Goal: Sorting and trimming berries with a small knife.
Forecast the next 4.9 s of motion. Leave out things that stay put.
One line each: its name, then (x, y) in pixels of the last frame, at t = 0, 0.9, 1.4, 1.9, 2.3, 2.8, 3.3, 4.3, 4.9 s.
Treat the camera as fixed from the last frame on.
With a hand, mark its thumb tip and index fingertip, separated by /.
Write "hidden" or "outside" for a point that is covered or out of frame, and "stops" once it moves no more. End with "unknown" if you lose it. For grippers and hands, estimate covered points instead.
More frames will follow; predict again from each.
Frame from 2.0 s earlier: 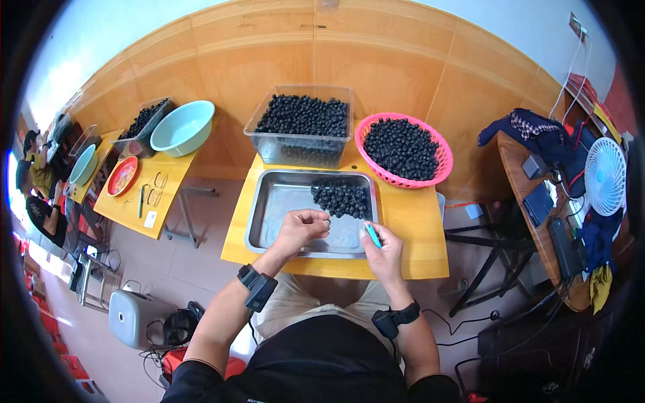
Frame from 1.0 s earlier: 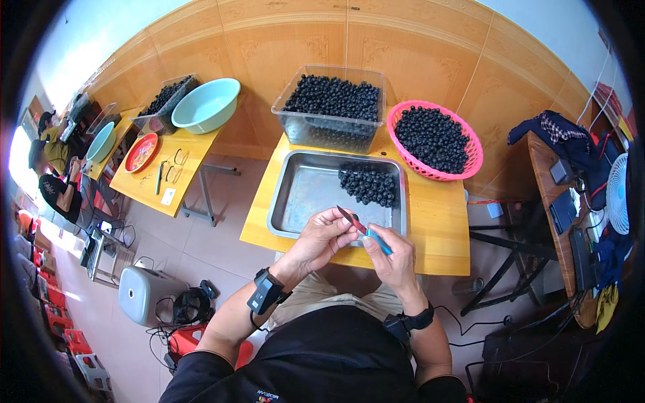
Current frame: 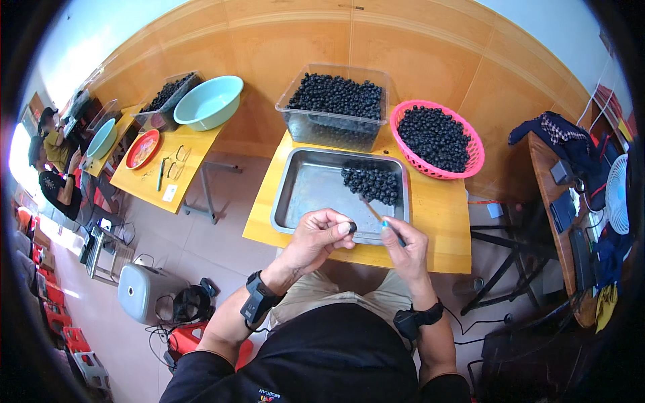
small knife with turquoise handle: (382, 221) (435, 148) (416, 193) (407, 203) (405, 203) stops
left hand: (344, 226)/(347, 225) (347, 232)/(345, 232) (348, 236)/(343, 234) (357, 248)/(347, 237) stops
right hand: (382, 231)/(383, 220) (430, 156)/(439, 148) (413, 199)/(417, 194) (405, 209)/(407, 204) (404, 210)/(406, 205) stops

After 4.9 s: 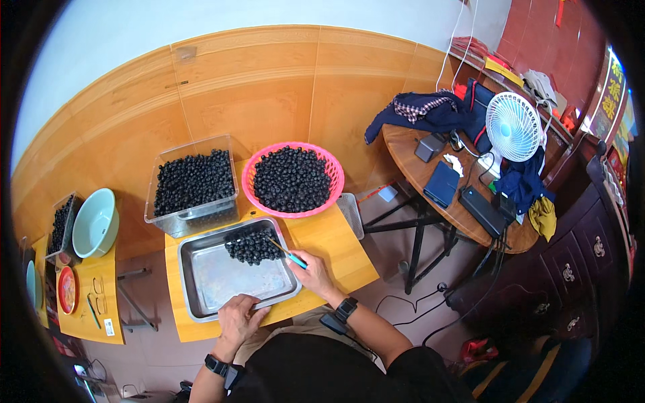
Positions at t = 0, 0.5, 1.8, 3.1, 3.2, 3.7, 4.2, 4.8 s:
small knife with turquoise handle: (288, 254) (294, 251) (291, 251) (284, 289) (284, 289) (296, 273) (282, 298) (285, 296)
dark berry: hidden hidden (269, 267) (278, 289) (277, 289) (280, 296) stops
left hand: (268, 310)/(257, 305) (269, 295)/(260, 293) (273, 272)/(272, 266) (268, 288)/(272, 282) (268, 289)/(271, 282) (271, 298)/(274, 293) (267, 300)/(269, 294) (269, 303)/(273, 299)
right hand: (291, 262)/(291, 253) (294, 259)/(295, 251) (293, 261)/(293, 253) (288, 296)/(287, 282) (288, 296)/(287, 282) (297, 283)/(294, 273) (287, 306)/(283, 291) (286, 308)/(282, 291)

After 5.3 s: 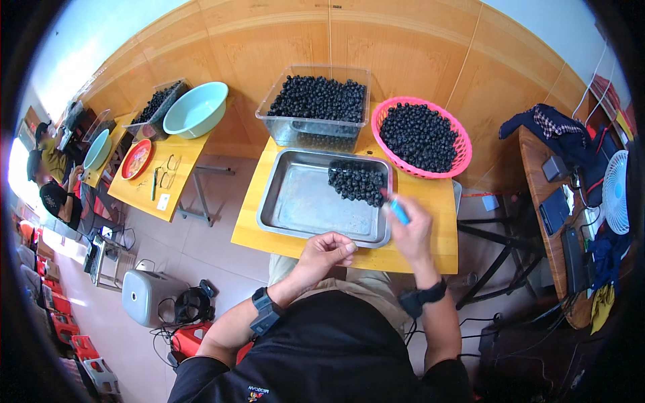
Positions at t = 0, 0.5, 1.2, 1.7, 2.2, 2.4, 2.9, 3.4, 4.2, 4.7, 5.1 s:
small knife with turquoise handle: (392, 204) (415, 191) (410, 205) (407, 209) (383, 214) (386, 214) (369, 228) (363, 234) (357, 238) (406, 169) (411, 183)
dark berry: hidden hidden hidden (369, 203) (370, 220) (370, 228) (364, 227) (357, 229) (351, 240) hidden hidden
left hand: (350, 246)/(353, 245) (361, 222)/(359, 217) (373, 204)/(374, 198) (367, 206)/(367, 206) (365, 223)/(370, 221) (363, 227)/(369, 225) (354, 223)/(361, 221) (348, 226)/(354, 223) (340, 237)/(346, 234) (339, 242)/(342, 241) (349, 222)/(346, 215)
right hand: (387, 209)/(392, 198) (411, 194)/(417, 189) (407, 210)/(408, 208) (403, 214)/(404, 214) (375, 225)/(372, 220) (378, 225)/(371, 223) (368, 238)/(372, 224) (362, 242)/(368, 227) (350, 249)/(354, 228) (397, 177)/(405, 168) (404, 186)/(413, 178)

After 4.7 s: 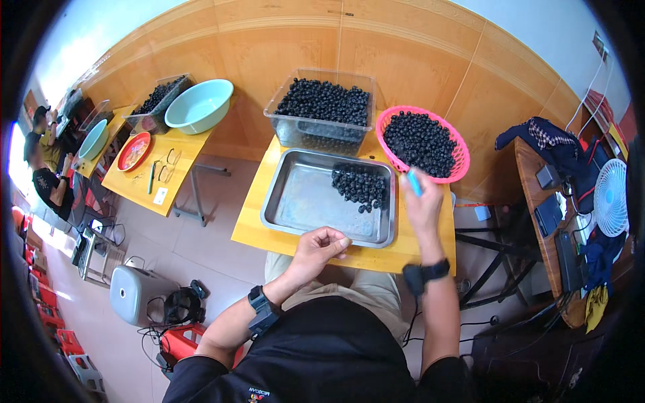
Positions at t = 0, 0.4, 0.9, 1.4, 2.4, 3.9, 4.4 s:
small knife with turquoise handle: (411, 173) (413, 188) (405, 207) (403, 206) (383, 226) (359, 232) (423, 160)
left hand: (345, 241)/(347, 241) (354, 223)/(350, 217) (363, 211)/(362, 202) (361, 218)/(360, 210) (359, 211)/(364, 208) (349, 232)/(354, 228) (352, 210)/(350, 200)
right hand: (403, 180)/(410, 173) (408, 191)/(415, 184) (399, 212)/(405, 205) (398, 212)/(402, 206) (383, 235)/(388, 223) (352, 241)/(357, 224) (420, 168)/(430, 158)

